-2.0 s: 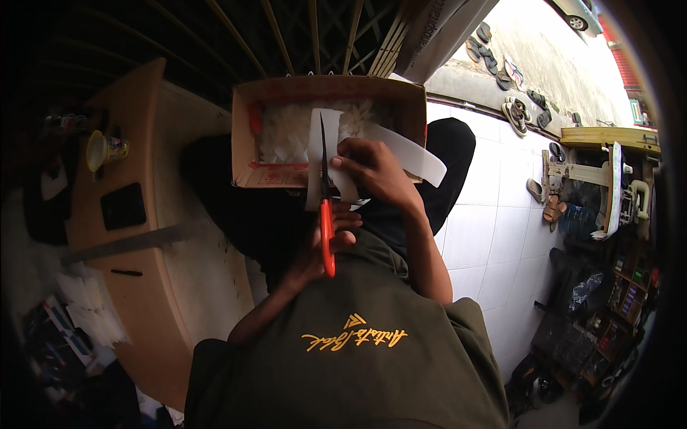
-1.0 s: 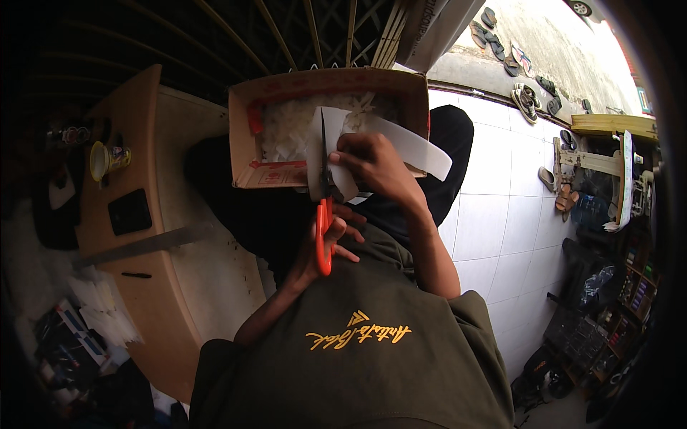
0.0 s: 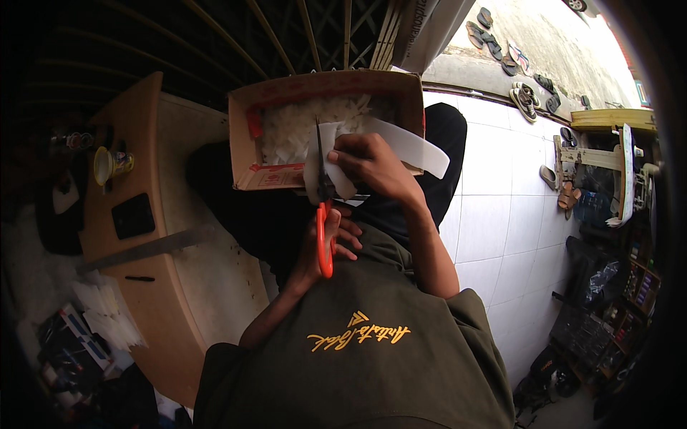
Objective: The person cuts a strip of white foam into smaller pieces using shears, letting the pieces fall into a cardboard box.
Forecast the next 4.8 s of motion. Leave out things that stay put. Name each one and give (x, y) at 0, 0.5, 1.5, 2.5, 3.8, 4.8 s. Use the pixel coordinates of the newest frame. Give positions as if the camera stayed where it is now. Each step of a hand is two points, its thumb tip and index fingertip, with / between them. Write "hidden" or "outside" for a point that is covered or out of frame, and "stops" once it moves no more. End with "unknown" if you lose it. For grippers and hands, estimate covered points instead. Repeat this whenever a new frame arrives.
narrow white foam strip: (331, 161) (331, 162) (329, 170) (339, 154) (328, 145) (328, 145)
left hand: (332, 211)/(347, 213) (327, 209)/(347, 220) (330, 225)/(350, 209) (327, 218)/(351, 211) (328, 208)/(351, 215) (329, 213)/(349, 216)
right hand: (331, 155)/(340, 163) (330, 150)/(343, 156) (327, 160)/(340, 164) (338, 136)/(348, 145) (346, 225)/(345, 222) (326, 216)/(321, 220)

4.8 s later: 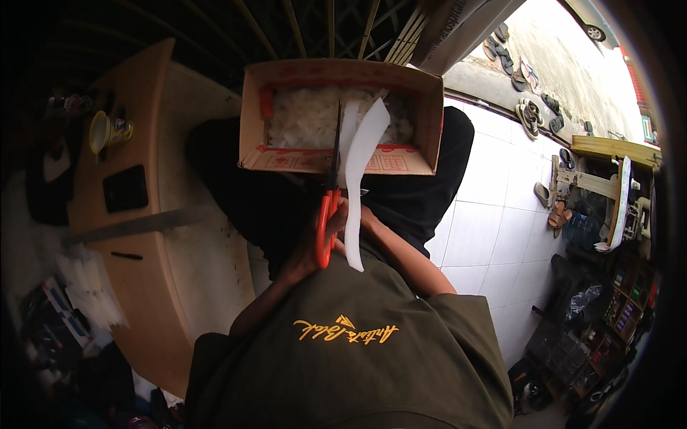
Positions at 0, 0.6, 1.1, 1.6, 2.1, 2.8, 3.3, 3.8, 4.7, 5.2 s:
orange-handled shears: (332, 192) (331, 192) (331, 190) (330, 191) (330, 192) (328, 191) (324, 188) (317, 189) (324, 188) (324, 187)
left hand: (334, 204)/(351, 210) (334, 205)/(350, 211) (330, 203)/(353, 209) (331, 204)/(351, 209) (332, 203)/(352, 210) (326, 200)/(351, 212) (323, 199)/(349, 207) (322, 198)/(350, 204) (317, 198)/(350, 205) (325, 193)/(349, 205)
right hand: (326, 207)/(320, 210) (328, 204)/(321, 208) (327, 207)/(324, 206) (322, 198)/(317, 198) (323, 189)/(315, 191) (338, 170)/(325, 171) (329, 166)/(318, 169) (305, 187)/(301, 184) (371, 213)/(368, 205) (384, 208)/(386, 208)

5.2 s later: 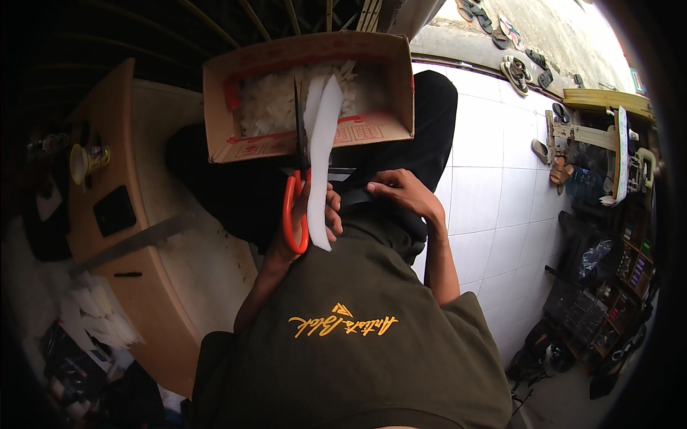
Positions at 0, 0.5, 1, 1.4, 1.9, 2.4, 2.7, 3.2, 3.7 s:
narrow white foam strip: (311, 107) (311, 107) (311, 107) (311, 107) (311, 107) (324, 114) (319, 57) (368, 93) (347, 105)
wide white foam strip: (319, 159) (320, 142) (396, 90) (347, 77) (324, 73) (343, 63) stops
left hand: (301, 179)/(331, 187) (308, 188)/(326, 182) (315, 182)/(329, 187) (314, 181)/(329, 187) (317, 183)/(329, 188) (313, 186)/(331, 186) (305, 192)/(331, 184) (300, 197)/(334, 183) (295, 198)/(330, 183)
right hand: (370, 184)/(374, 184) (303, 193)/(322, 139) (415, 108)/(414, 94) (364, 90)/(359, 77) (342, 88)/(344, 75) (336, 109)/(340, 102) (338, 60)/(339, 53) (384, 96)/(381, 92) (352, 105)/(347, 97)

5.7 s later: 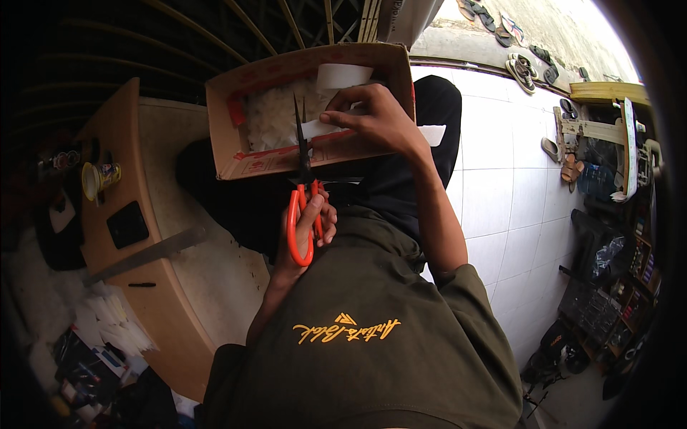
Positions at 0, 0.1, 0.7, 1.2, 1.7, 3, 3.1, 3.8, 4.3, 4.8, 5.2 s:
narrow white foam strip: (349, 127) (348, 127) (355, 105) (348, 131) (348, 131) (352, 126) (353, 112) (353, 132) (357, 111) (409, 130) (414, 127)
left hand: (313, 195)/(327, 196) (316, 195)/(328, 199) (299, 235)/(332, 182) (312, 215)/(331, 189) (325, 200)/(331, 203) (323, 199)/(332, 199) (324, 211)/(331, 189) (321, 199)/(332, 196) (320, 208)/(332, 196) (317, 229)/(335, 189) (331, 211)/(336, 194)
right hand: (328, 118)/(332, 113) (328, 118)/(333, 113) (336, 91)/(342, 92) (316, 122)/(322, 120) (317, 123)/(324, 120) (327, 122)/(328, 111) (326, 103)/(330, 93) (316, 130)/(316, 121) (332, 100)/(335, 93) (311, 124)/(316, 122) (318, 126)/(321, 127)

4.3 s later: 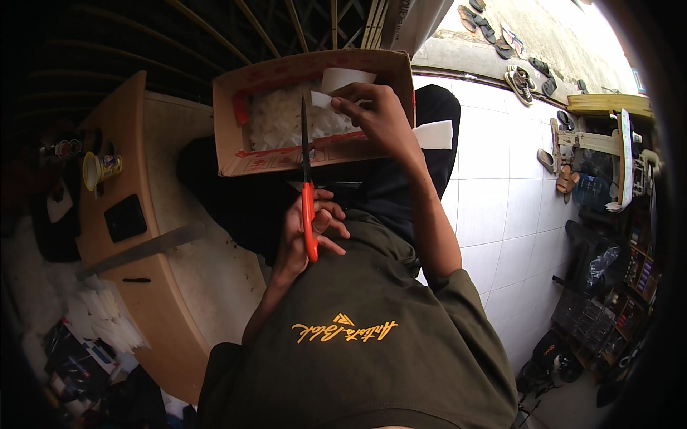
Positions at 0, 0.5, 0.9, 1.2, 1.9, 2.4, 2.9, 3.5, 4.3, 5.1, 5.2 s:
orange-handled shears: (307, 184) (306, 183) (309, 183) (312, 184) (306, 185) (308, 184) (301, 189) (298, 188) (296, 187) (290, 185) (290, 185)
narrow white foam strip: (360, 116) (409, 136) (414, 133) (428, 138) (409, 147) (412, 142) (315, 135) (315, 137) (303, 136) (292, 118) (291, 131)
left hand: (321, 208)/(331, 198) (317, 228)/(335, 191) (331, 211)/(335, 196) (330, 200)/(335, 210) (334, 226)/(334, 192) (327, 199)/(330, 199) (307, 206)/(321, 196) (311, 193)/(318, 209) (299, 204)/(320, 197) (300, 224)/(318, 188) (302, 222)/(319, 189)
right hand: (336, 103)/(338, 98) (314, 126)/(320, 124) (321, 129)/(324, 130) (333, 128)/(336, 120) (308, 106)/(313, 107) (314, 132)/(316, 126) (326, 132)/(322, 123) (328, 135)/(322, 126) (310, 137)/(308, 129) (302, 122)/(307, 114) (304, 131)/(305, 121)

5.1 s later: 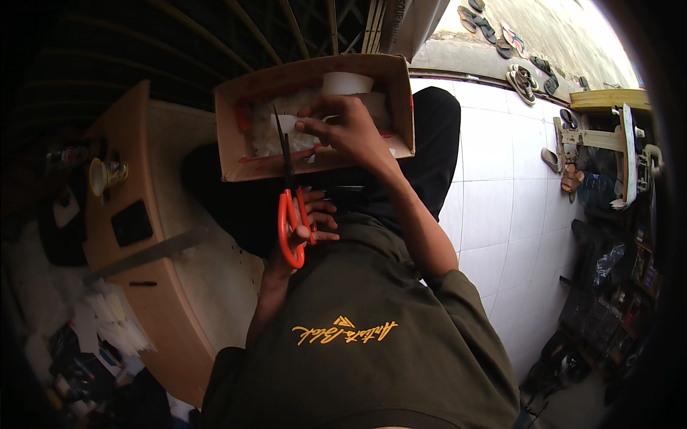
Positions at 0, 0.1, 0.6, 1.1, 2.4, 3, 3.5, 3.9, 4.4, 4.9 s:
narrow white foam strip: (292, 124) (292, 137) (303, 139) (293, 134) (307, 138) (294, 117) (309, 137) (311, 103) (330, 146) (322, 138)
left hand: (302, 228)/(320, 192) (304, 226)/(321, 194) (310, 199)/(320, 213) (319, 232)/(325, 193) (322, 203)/(323, 208) (326, 225)/(327, 198) (318, 201)/(323, 214) (312, 222)/(326, 200) (311, 216)/(327, 199) (307, 198)/(323, 208)
right hand: (302, 128)/(307, 120) (304, 137)/(305, 127) (317, 138)/(315, 128) (298, 132)/(303, 126) (316, 140)/(314, 126) (305, 116)/(306, 111) (312, 132)/(314, 127) (309, 95)/(316, 95) (316, 141)/(311, 129) (323, 134)/(318, 127)

